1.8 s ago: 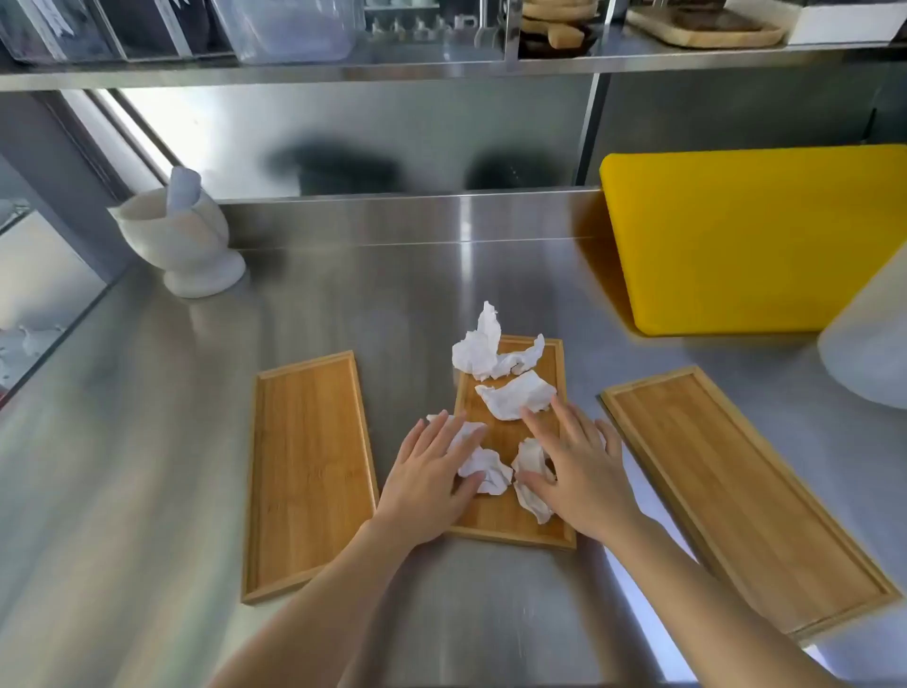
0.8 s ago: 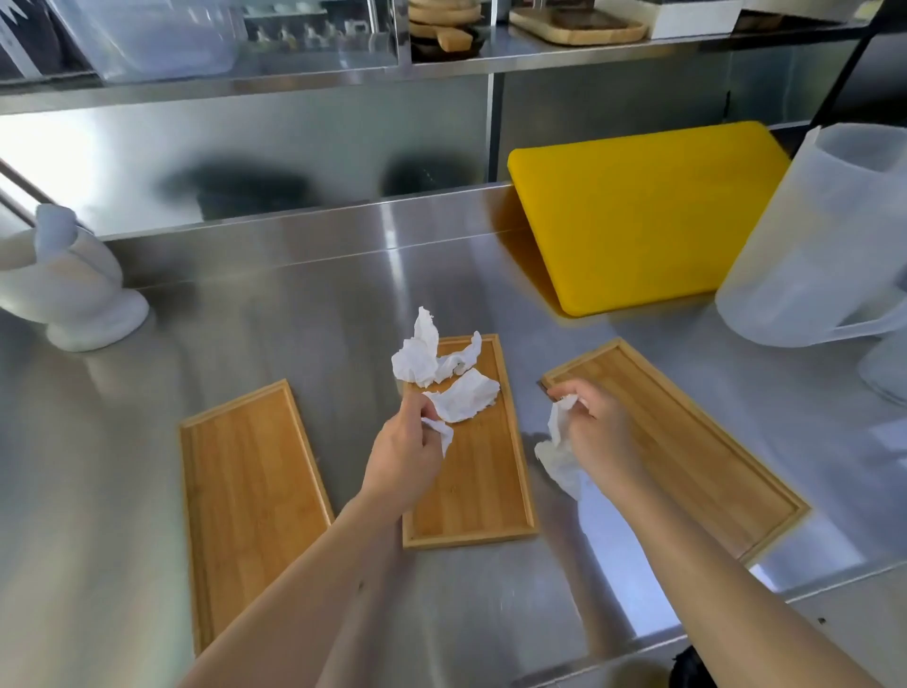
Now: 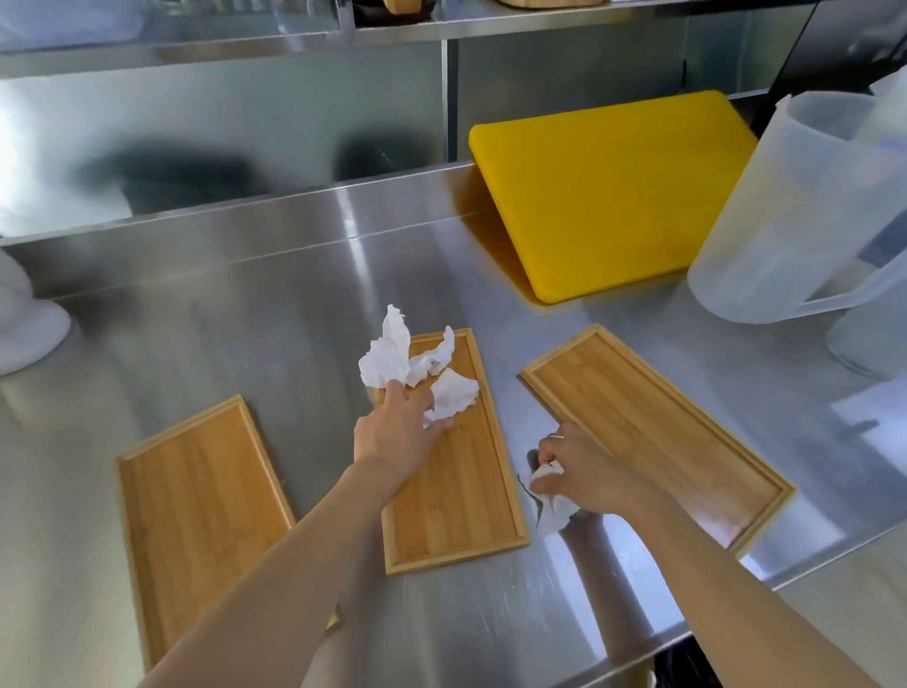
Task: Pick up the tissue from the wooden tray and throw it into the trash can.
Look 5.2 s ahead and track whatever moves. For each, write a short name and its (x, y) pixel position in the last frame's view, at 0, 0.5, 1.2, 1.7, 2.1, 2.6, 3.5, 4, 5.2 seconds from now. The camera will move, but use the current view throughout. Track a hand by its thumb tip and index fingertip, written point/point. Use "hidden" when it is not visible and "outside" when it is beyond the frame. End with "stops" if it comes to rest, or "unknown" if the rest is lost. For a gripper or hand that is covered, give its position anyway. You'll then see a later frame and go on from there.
crumpled white tissue: (551, 499) (522, 404) hidden hidden hidden hidden hidden hidden hidden
crumpled white tissue: (385, 353) (385, 353) (386, 371) (376, 389) (445, 419) (633, 479) outside outside hidden
crumpled white tissue: (432, 359) (432, 359) (428, 366) (456, 371) (545, 390) (800, 479) outside outside hidden
left hand: (446, 413)/(429, 397) (371, 397)/(378, 374) (388, 390)/(383, 380) (369, 392)/(365, 398) (441, 429)/(432, 428) (635, 492)/(620, 495) outside/(838, 685) outside/(739, 683) (900, 414)/(865, 351)
right hand: (529, 481)/(541, 473) (524, 377)/(506, 377) (422, 382)/(422, 364) (448, 373)/(458, 384) (535, 395)/(547, 415) (773, 473)/(792, 498) outside outside outside

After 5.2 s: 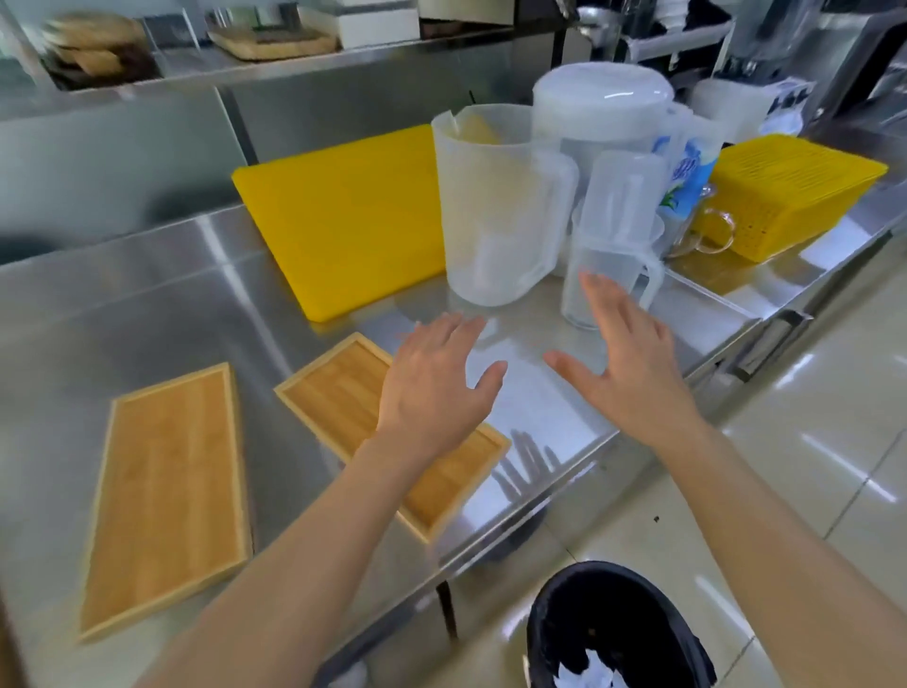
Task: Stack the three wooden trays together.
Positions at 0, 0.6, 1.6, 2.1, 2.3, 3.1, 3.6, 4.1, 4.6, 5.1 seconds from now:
rectangular wooden tray: (383, 428) (383, 428) (389, 433) (358, 404) (290, 385) (166, 464) (169, 474) (157, 476) stops
left hand: (498, 355)/(479, 308) (371, 438)/(331, 395) (374, 465)/(351, 477) (308, 432)/(314, 445) (227, 417)/(245, 430) (84, 510)/(67, 556) (88, 528)/(68, 571) (152, 615)/(60, 536) (145, 607)/(56, 542) (142, 604)/(60, 542)
right hand: (546, 347)/(583, 264) (453, 409)/(485, 356) (440, 435)/(452, 449) (413, 397)/(426, 426) (344, 389)/(366, 417) (211, 477)/(235, 498) (203, 492)/(248, 493) (172, 600)/(212, 467) (182, 598)/(212, 467) (179, 592)/(213, 467)

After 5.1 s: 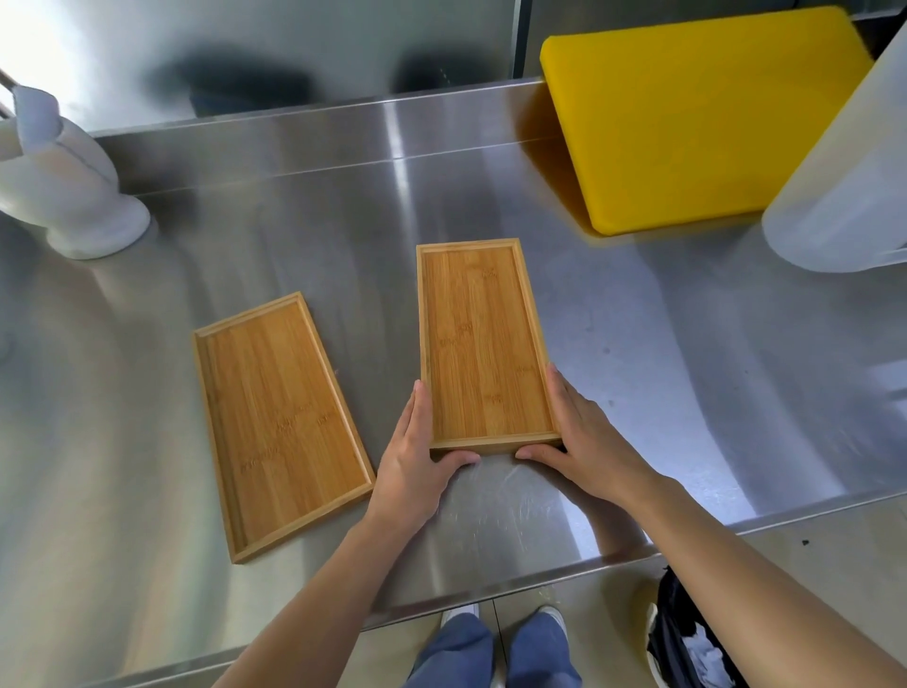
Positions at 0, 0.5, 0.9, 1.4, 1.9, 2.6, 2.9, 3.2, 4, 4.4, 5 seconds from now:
rectangular wooden tray: (483, 340) (494, 444) stops
rectangular wooden tray: (281, 420) (281, 420) (281, 420) (282, 418) (312, 406) (486, 323) (486, 329) stops
left hand: (478, 448)/(417, 372) (429, 424)/(385, 365) (286, 442)/(224, 415) (257, 456)/(223, 437) (251, 436)/(263, 431) (445, 357)/(435, 317) (441, 364)/(419, 323) (467, 404)/(429, 335) (465, 444)/(416, 378) (465, 446)/(417, 379) (459, 436)/(416, 376)
right hand: (509, 451)/(543, 354) (490, 424)/(518, 339) (313, 463)/(334, 384) (275, 466)/(334, 397) (357, 397)/(366, 369) (544, 344)/(544, 326) (540, 354)/(530, 341) (520, 379)/(546, 334) (513, 448)/(560, 353) (514, 449)/(563, 355) (515, 439)/(560, 354)

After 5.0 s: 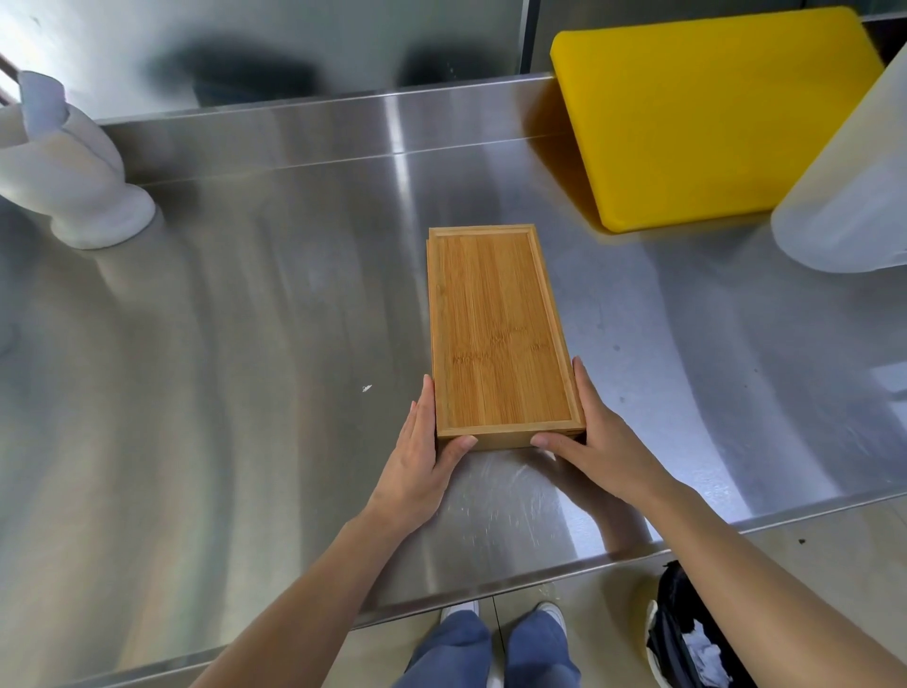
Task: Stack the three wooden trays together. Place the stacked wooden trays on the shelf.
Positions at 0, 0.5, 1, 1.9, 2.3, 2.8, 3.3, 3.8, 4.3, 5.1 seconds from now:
rectangular wooden tray: (507, 440) (507, 440) (507, 440) (508, 438) (503, 436) (504, 442) (490, 398) (401, 119) outside outside
rectangular wooden tray: (499, 328) (499, 327) (498, 327) (498, 325) (495, 323) (492, 326) (475, 273) outside outside outside
rectangular wooden tray: (507, 447) (507, 447) (507, 447) (510, 448) (504, 449) (505, 453) (491, 409) (400, 135) outside outside
left hand: (472, 431)/(428, 370) (469, 431)/(429, 372) (472, 432)/(430, 375) (454, 359)/(433, 374) (441, 355)/(427, 381) (444, 365)/(428, 356) (424, 322)/(431, 300) (303, 7)/(324, 13) outside outside
right hand: (529, 434)/(572, 350) (523, 433)/(553, 351) (522, 434)/(550, 352) (565, 342)/(559, 355) (563, 350)/(549, 359) (551, 357)/(538, 352) (544, 308)/(531, 295) outside/(452, 1) outside outside

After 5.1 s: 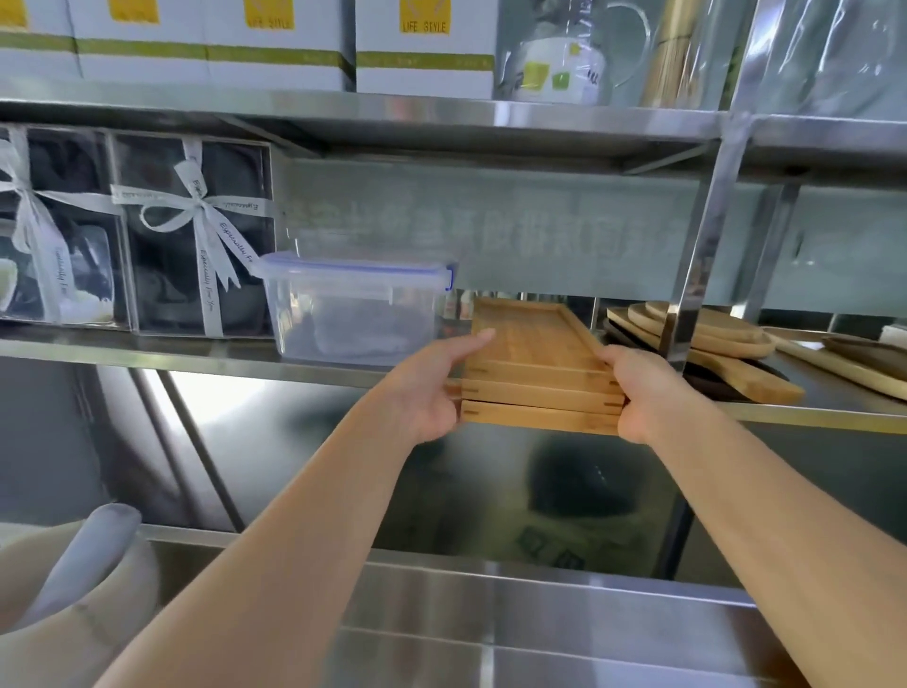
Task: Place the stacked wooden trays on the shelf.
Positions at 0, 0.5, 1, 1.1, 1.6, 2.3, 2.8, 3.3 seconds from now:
rectangular wooden tray: (540, 396) (542, 399) (538, 384) (537, 381) (534, 374) (532, 375) (532, 361) (534, 358)
rectangular wooden tray: (539, 418) (540, 421) (536, 402) (536, 399) (534, 393) (532, 393) (532, 378) (533, 374)
left hand: (505, 343)/(497, 348) (508, 411)/(494, 376) (502, 388)/(494, 364) (503, 386)/(494, 363) (500, 360)/(487, 330) (496, 384)/(477, 343) (482, 363)/(470, 352) (490, 361)/(470, 343)
right hand: (589, 347)/(595, 360) (556, 436)/(588, 353) (558, 405)/(584, 353) (558, 400)/(583, 352) (564, 370)/(588, 331) (562, 393)/(569, 352) (568, 374)/(581, 377) (572, 376)/(591, 360)

